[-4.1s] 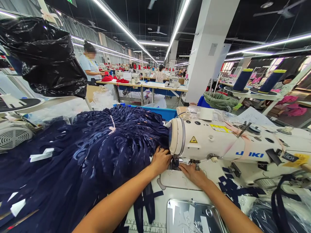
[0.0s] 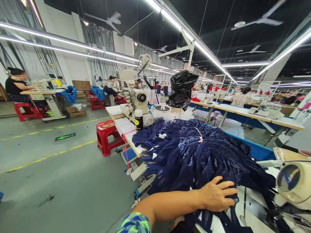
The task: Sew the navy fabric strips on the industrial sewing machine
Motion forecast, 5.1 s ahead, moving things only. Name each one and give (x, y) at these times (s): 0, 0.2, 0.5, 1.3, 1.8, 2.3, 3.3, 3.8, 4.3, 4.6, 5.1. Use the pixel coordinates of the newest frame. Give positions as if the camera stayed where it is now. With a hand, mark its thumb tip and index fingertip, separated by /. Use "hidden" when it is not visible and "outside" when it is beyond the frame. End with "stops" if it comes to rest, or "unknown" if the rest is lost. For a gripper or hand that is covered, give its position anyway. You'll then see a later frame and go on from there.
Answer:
navy fabric strip: hidden hidden hidden outside outside (280, 221) (284, 221) (276, 222) (275, 221) (276, 218) (274, 223)
small navy fabric tab: hidden hidden hidden hidden hidden hidden hidden outside outside (283, 224) hidden
left hand: (230, 206)/(230, 204) (230, 205)/(230, 203) (229, 207)/(229, 203) outside outside/(281, 232) (285, 227)/(271, 221) (267, 221)/outside (264, 227)/outside (268, 230)/outside (270, 232)/outside outside

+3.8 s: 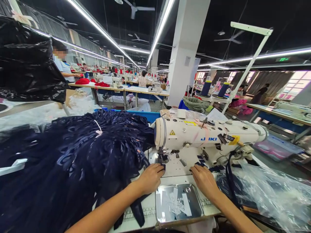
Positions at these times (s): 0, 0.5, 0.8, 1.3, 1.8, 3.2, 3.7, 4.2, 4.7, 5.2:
navy fabric strip: (162, 168) (162, 167) (162, 165) (162, 168) (162, 166) (161, 160) stops
small navy fabric tab: (191, 171) (171, 167) (165, 164) hidden hidden hidden hidden hidden hidden hidden
left hand: (158, 179)/(165, 174) (160, 178)/(165, 173) (160, 179)/(165, 174) (161, 178)/(163, 177) (160, 177)/(163, 175) (161, 170)/(163, 167) (161, 168)/(164, 165) (153, 167)/(160, 163) stops
right hand: (194, 172)/(190, 174) (172, 168)/(171, 168) (166, 165)/(165, 167) (165, 163)/(165, 167) (166, 168)/(163, 169) (171, 162)/(163, 160) (169, 161)/(162, 159) (166, 165)/(161, 163) stops

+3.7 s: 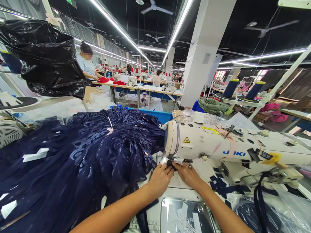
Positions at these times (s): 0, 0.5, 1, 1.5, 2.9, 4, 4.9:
left hand: (170, 175)/(174, 172) (161, 172)/(169, 169) (161, 175)/(170, 171) (161, 174)/(169, 170) (160, 165)/(165, 161) (163, 162)/(167, 161) (163, 162)/(167, 160)
right hand: (179, 168)/(172, 164) (175, 173)/(170, 169) (175, 173)/(170, 170) (176, 172)/(170, 169) (178, 162)/(174, 165) (177, 165)/(173, 165) (178, 166)/(172, 166)

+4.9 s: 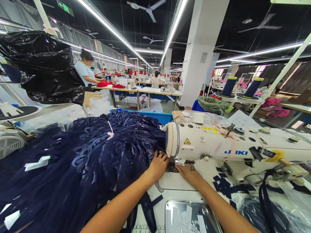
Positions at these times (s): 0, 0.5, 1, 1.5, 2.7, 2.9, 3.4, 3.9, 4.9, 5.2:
navy fabric strip: (172, 166) (172, 165) (168, 162) (132, 158) hidden hidden hidden hidden hidden hidden
navy fabric strip: hidden hidden hidden hidden (135, 230) (145, 223) (160, 180) (160, 220) (173, 174) (173, 174)
small navy fabric tab: hidden hidden hidden hidden hidden hidden hidden (218, 175) (183, 174) (175, 170)
left hand: (165, 164)/(169, 162) (164, 164)/(169, 162) (164, 167)/(168, 164) (128, 156)/(133, 151) (130, 232)/outside (145, 226)/(138, 230) (150, 177)/(156, 177) (147, 208)/(153, 212) (170, 186)/(176, 184) (166, 195)/(175, 186)

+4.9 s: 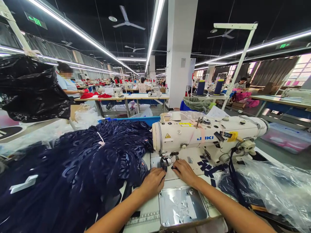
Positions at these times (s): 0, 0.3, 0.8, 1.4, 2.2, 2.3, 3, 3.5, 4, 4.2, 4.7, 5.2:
small navy fabric tab: (173, 168) (166, 165) (169, 167) hidden hidden hidden hidden hidden hidden hidden hidden hidden
left hand: (162, 179)/(167, 177) (159, 188)/(167, 178) (159, 180)/(166, 180) (164, 183)/(165, 181) (160, 182)/(166, 180) (161, 181)/(166, 180) (162, 179)/(166, 174) (162, 177)/(166, 173) (161, 174)/(167, 169) (161, 175)/(168, 170) (156, 170)/(163, 167) (157, 172)/(165, 169)
right hand: (175, 169)/(173, 170) (169, 166)/(166, 169) (169, 169)/(169, 169) (168, 166)/(168, 170) (168, 166)/(167, 169) (169, 167)/(166, 170) (170, 166)/(164, 166) (172, 165)/(164, 165) (173, 164)/(164, 163) (172, 165)/(164, 163) (168, 168)/(163, 168) (169, 167)/(164, 168)

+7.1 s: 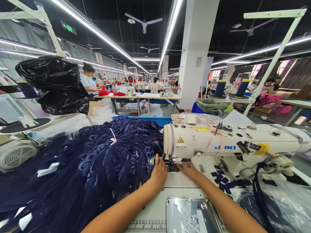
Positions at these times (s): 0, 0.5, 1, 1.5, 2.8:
left hand: (164, 170)/(166, 166) (164, 166)/(167, 164) (165, 165)/(168, 164) (166, 165)/(168, 164) (157, 191)/(158, 192)
right hand: (174, 162)/(173, 164) (177, 167)/(176, 167) (175, 167)/(175, 168) (177, 167)/(174, 167) (148, 150)/(150, 144)

